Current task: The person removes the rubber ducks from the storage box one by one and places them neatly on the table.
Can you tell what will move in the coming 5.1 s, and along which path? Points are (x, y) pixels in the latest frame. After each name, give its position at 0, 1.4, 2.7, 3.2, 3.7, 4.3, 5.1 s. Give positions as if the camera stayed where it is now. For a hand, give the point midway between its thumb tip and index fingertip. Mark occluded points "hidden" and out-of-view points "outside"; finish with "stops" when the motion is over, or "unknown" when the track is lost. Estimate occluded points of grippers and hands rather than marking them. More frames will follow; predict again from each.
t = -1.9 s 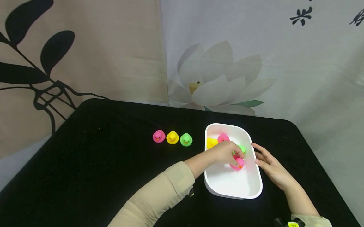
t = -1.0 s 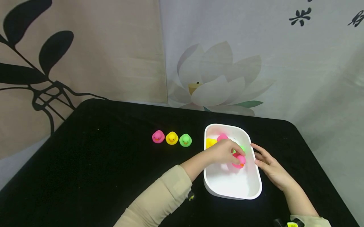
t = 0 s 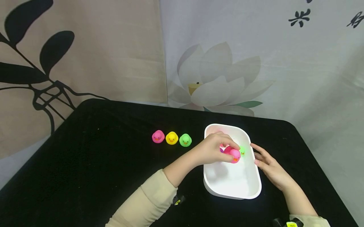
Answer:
pink rubber duck: (233, 154) (190, 143) (159, 129) (150, 129) (146, 131) (145, 133) (145, 135)
left hand: (234, 154) (189, 141) (155, 126) (146, 125) (142, 127) (141, 130) (141, 132)

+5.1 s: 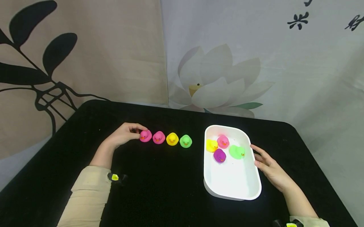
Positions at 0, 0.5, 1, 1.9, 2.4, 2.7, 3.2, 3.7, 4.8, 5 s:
left hand: (141, 133) (141, 132) (147, 125) (168, 123) (183, 134) (195, 144) (210, 153) (217, 153) (220, 154) (220, 155)

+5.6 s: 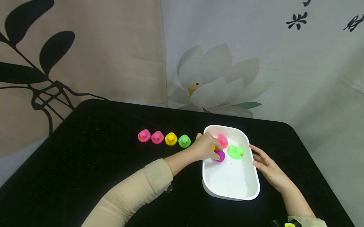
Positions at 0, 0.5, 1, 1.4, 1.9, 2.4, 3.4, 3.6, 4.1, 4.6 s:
purple rubber duck: (219, 156) (221, 152) (218, 146) (215, 143) (202, 141) (185, 138) (153, 126) (148, 125) (136, 125) (131, 127)
left hand: (219, 154) (219, 151) (217, 145) (213, 142) (200, 141) (182, 137) (148, 125) (142, 124) (132, 123) (126, 125)

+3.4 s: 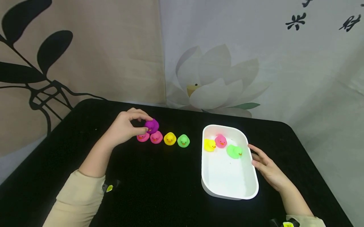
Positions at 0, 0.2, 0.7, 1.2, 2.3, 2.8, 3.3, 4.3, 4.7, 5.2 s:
purple rubber duck: (152, 126) (147, 126) (135, 126) (130, 127) (129, 133) stops
left hand: (147, 125) (141, 125) (131, 123) (125, 125) (125, 130) (125, 130) (126, 130) (141, 119) (153, 123) (168, 132)

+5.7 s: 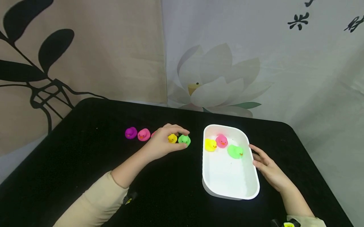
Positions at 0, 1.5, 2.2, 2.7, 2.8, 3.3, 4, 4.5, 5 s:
yellow rubber duck: (211, 145) (211, 145) (211, 146) (211, 147) (211, 147) (211, 145) (213, 138) (207, 134) (196, 133)
left hand: (184, 139) (210, 141) (212, 143) (212, 144) (213, 144) (212, 140) (212, 135) (207, 133) (195, 132)

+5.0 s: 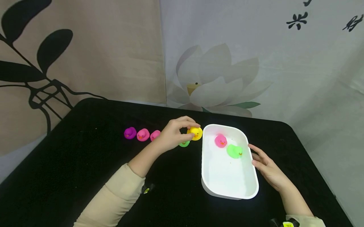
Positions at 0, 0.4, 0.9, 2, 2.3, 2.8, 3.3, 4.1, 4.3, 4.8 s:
yellow rubber duck: (195, 133) (185, 132) (169, 134) (138, 122) (130, 120) (120, 124) (115, 125) (115, 129) stops
left hand: (194, 132) (183, 131) (166, 134) (134, 120) (125, 118) (117, 122) (112, 122) (112, 126) stops

